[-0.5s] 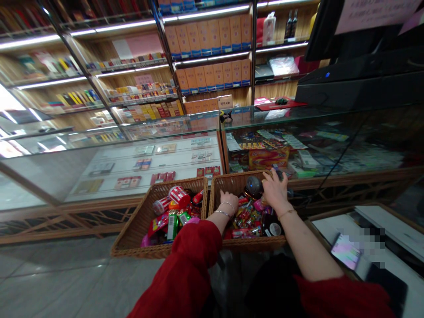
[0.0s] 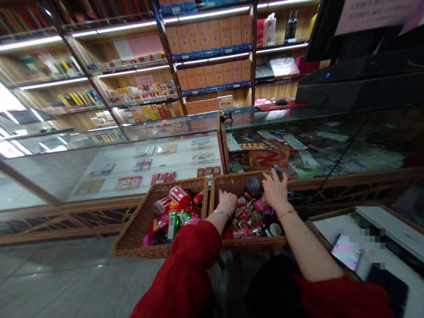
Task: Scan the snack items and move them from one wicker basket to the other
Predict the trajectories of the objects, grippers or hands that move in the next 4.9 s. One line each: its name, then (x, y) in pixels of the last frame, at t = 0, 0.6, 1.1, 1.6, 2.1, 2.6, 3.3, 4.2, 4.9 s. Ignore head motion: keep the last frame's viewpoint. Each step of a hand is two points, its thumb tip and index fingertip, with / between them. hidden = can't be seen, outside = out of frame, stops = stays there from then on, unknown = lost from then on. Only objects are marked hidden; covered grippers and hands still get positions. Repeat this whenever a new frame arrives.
dark handheld barcode scanner: (254, 186) (254, 187) (255, 186) (255, 187) (254, 181) (246, 181) (247, 177) (240, 176) (239, 182)
red and white candy tube: hidden hidden hidden (228, 187) (223, 184) (216, 186) (223, 176) stops
left hand: (235, 204)/(234, 201) (237, 202)/(236, 199) (237, 191)/(239, 195) (225, 190)/(224, 185) (222, 189)/(219, 184) (211, 189)/(213, 187) (220, 182)/(219, 178) stops
right hand: (266, 189)/(261, 185) (266, 189)/(261, 185) (266, 188)/(261, 184) (265, 190)/(260, 186) (264, 188)/(258, 183) (255, 188)/(249, 182) (254, 185)/(251, 179) (249, 183)/(245, 177) (248, 188)/(243, 182)

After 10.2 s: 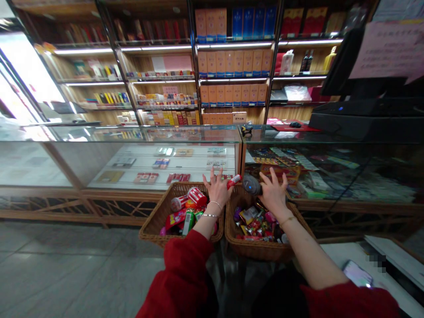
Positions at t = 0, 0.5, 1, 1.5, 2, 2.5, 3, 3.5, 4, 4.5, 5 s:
dark handheld barcode scanner: (252, 185) (242, 186) (238, 187) (243, 186) (255, 185) (273, 188) (286, 191) (292, 192) (292, 192) (280, 189) (268, 187)
red and white candy tube: (233, 181) (211, 187) hidden hidden hidden hidden (173, 211) stops
clear pinkish candy tube: hidden hidden hidden hidden hidden hidden hidden hidden (277, 205) (260, 194) (243, 189)
left hand: (232, 186)/(230, 181) (209, 193)/(207, 187) (185, 199)/(184, 188) (196, 194)/(189, 181) (220, 191)/(213, 176) (250, 193)/(244, 176) (273, 202)/(265, 185) (286, 210)/(274, 202) (274, 207)/(273, 199) (256, 193)/(257, 188) (238, 190)/(242, 186)
right hand: (261, 192)/(257, 186) (250, 191)/(246, 186) (245, 191)/(243, 187) (251, 191)/(248, 186) (262, 192)/(260, 187) (281, 195)/(277, 190) (294, 199)/(290, 193) (299, 201)/(297, 195) (299, 200)/(296, 195) (289, 195)/(285, 190) (276, 194)/(274, 190)

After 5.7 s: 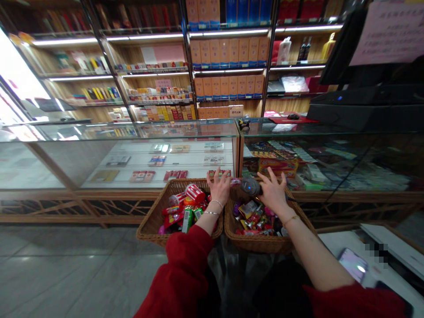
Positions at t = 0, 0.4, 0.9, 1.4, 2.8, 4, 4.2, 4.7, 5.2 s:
dark handheld barcode scanner: (252, 186) (252, 186) (252, 187) (251, 187) (252, 187) (251, 187) (251, 185) (246, 184) (236, 184)
clear pinkish candy tube: (235, 183) (235, 183) (235, 183) (235, 183) (235, 183) (234, 182) (234, 180) (226, 179) (209, 184)
left hand: (229, 184)/(234, 179) (228, 184)/(233, 179) (228, 185)/(233, 180) (227, 185)/(233, 180) (229, 184)/(232, 179) (229, 184)/(232, 179) (228, 184)/(230, 179) (221, 184)/(223, 179) (203, 188)/(206, 182)
right hand: (260, 192)/(256, 188) (260, 192)/(255, 188) (260, 191)/(255, 188) (260, 192)/(255, 188) (259, 191)/(254, 188) (259, 191)/(255, 187) (259, 190)/(255, 186) (253, 188)/(248, 184) (245, 189)/(239, 185)

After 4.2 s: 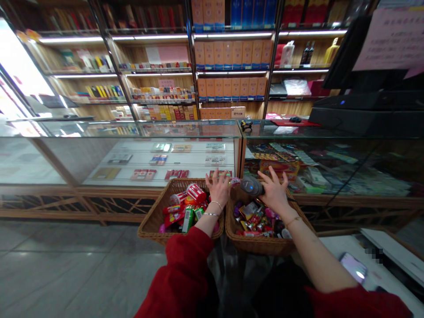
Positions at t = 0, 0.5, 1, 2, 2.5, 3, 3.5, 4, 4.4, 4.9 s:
dark handheld barcode scanner: (252, 186) (247, 185) (238, 185) (234, 186) (248, 183) (267, 187) (279, 191) (286, 192) (289, 192) (290, 190)
clear pinkish candy tube: (235, 181) (227, 180) (210, 184) (187, 196) (175, 202) stops
left hand: (230, 185)/(232, 180) (223, 184)/(225, 179) (205, 188)/(208, 182) (188, 191)/(185, 180) (210, 186)/(205, 173) (243, 187)/(238, 172) (262, 196)/(259, 178) (271, 211)/(270, 192) (273, 215)/(272, 200) (272, 215)/(270, 205)
right hand: (260, 191)/(256, 187) (255, 190)/(249, 185) (247, 190)/(241, 185) (244, 190)/(238, 186) (257, 189)/(252, 184) (276, 192)/(272, 188) (288, 198)/(284, 193) (296, 201)/(292, 195) (298, 201)/(295, 197) (299, 200)/(295, 195)

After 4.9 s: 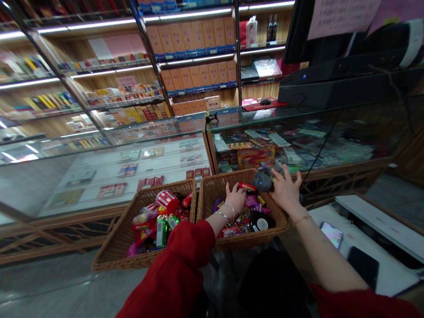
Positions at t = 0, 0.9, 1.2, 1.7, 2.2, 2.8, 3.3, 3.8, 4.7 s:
dark handheld barcode scanner: (264, 180) (256, 181) (256, 183) (254, 183) (240, 185) (228, 189) (229, 189) (229, 189) (223, 185)
bright pink candy pack: hidden (235, 206) (237, 209) (234, 199) (217, 181) (211, 184) (212, 184) (212, 184) (200, 181)
left hand: (250, 208)/(248, 197) (234, 214)/(232, 202) (235, 218)/(231, 211) (234, 204)/(230, 198) (212, 185)/(212, 179) (208, 188)/(209, 181) (207, 189)/(209, 181) (207, 189)/(209, 182) (196, 187)/(196, 181)
right hand: (272, 188)/(269, 184) (264, 188)/(262, 184) (264, 189)/(262, 185) (263, 189)/(260, 184) (249, 189)/(245, 186) (239, 194)/(234, 190) (238, 194)/(233, 191) (239, 194)/(234, 190) (232, 189)/(227, 184)

